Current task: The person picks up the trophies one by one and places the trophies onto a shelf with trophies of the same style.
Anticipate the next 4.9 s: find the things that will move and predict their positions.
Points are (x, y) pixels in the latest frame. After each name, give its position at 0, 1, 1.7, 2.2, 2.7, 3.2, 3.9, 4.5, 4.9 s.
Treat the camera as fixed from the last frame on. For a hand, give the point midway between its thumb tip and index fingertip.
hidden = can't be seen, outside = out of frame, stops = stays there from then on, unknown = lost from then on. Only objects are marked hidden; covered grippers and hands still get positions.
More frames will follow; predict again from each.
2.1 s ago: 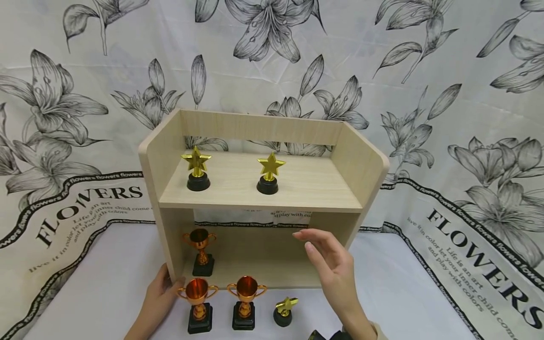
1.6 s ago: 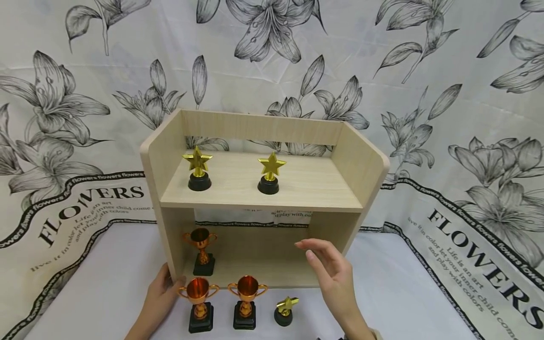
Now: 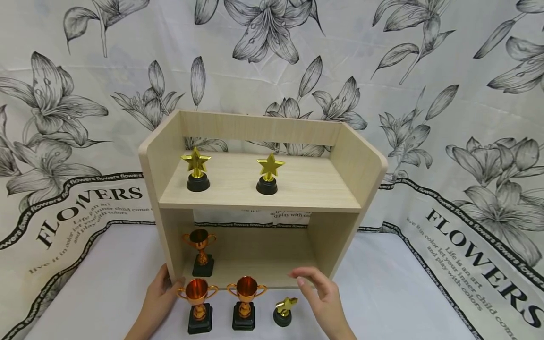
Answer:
right hand: (305, 274) (299, 287) (297, 293) stops

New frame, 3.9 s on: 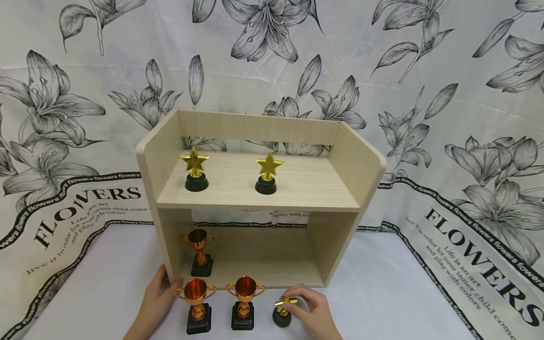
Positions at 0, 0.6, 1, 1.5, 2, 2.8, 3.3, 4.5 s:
gold star trophy with round black base: (283, 311) (283, 311) (283, 310) (285, 307) (288, 303) (290, 302) (292, 302) (295, 300)
right hand: (293, 298) (294, 296) (294, 296) (296, 294) (299, 290) (302, 289) (303, 288) (305, 286)

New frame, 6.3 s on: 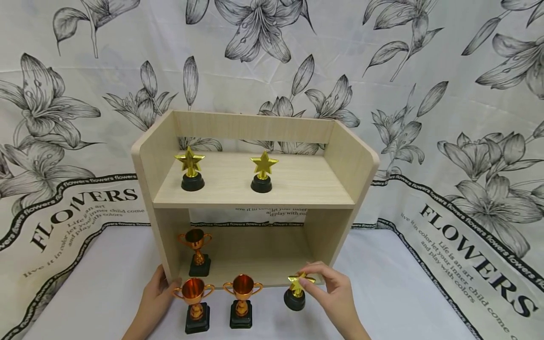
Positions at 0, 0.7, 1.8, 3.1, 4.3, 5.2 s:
gold star trophy with round black base: (297, 291) (300, 287) hidden (305, 270) (306, 263) (310, 254)

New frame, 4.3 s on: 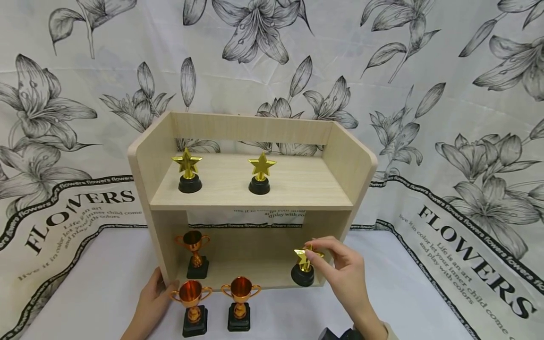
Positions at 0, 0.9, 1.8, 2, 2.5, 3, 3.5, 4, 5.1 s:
gold star trophy with round black base: (304, 264) (308, 255) (311, 246) (312, 243) (314, 237) (315, 233) (317, 228) (318, 222) (322, 213)
right hand: (316, 248) (319, 241) (323, 230) (323, 228) (326, 221) (327, 216) (329, 210) (330, 206) (334, 194)

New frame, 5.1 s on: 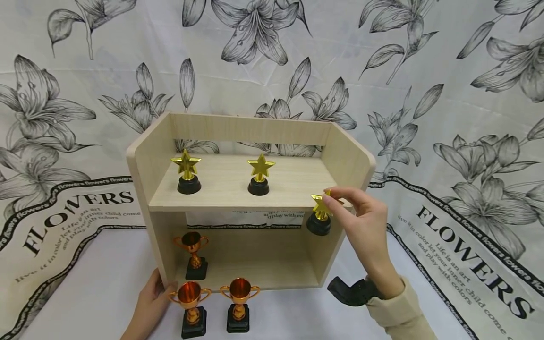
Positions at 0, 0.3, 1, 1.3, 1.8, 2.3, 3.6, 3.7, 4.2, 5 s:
gold star trophy with round black base: (321, 213) (322, 209) (323, 204) (324, 201) (325, 196) (321, 188) (318, 180) stops
right hand: (333, 194) (335, 191) (336, 184) (336, 182) (338, 177) (334, 170) (330, 161) stops

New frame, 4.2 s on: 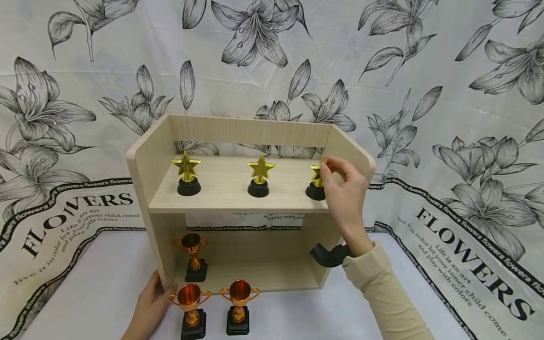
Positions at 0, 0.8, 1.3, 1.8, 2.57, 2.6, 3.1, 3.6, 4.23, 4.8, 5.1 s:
right hand: (330, 161) (332, 161) (330, 161) (335, 166) (332, 193) (331, 194) (329, 211) (323, 227) (308, 239) (285, 241) (275, 247)

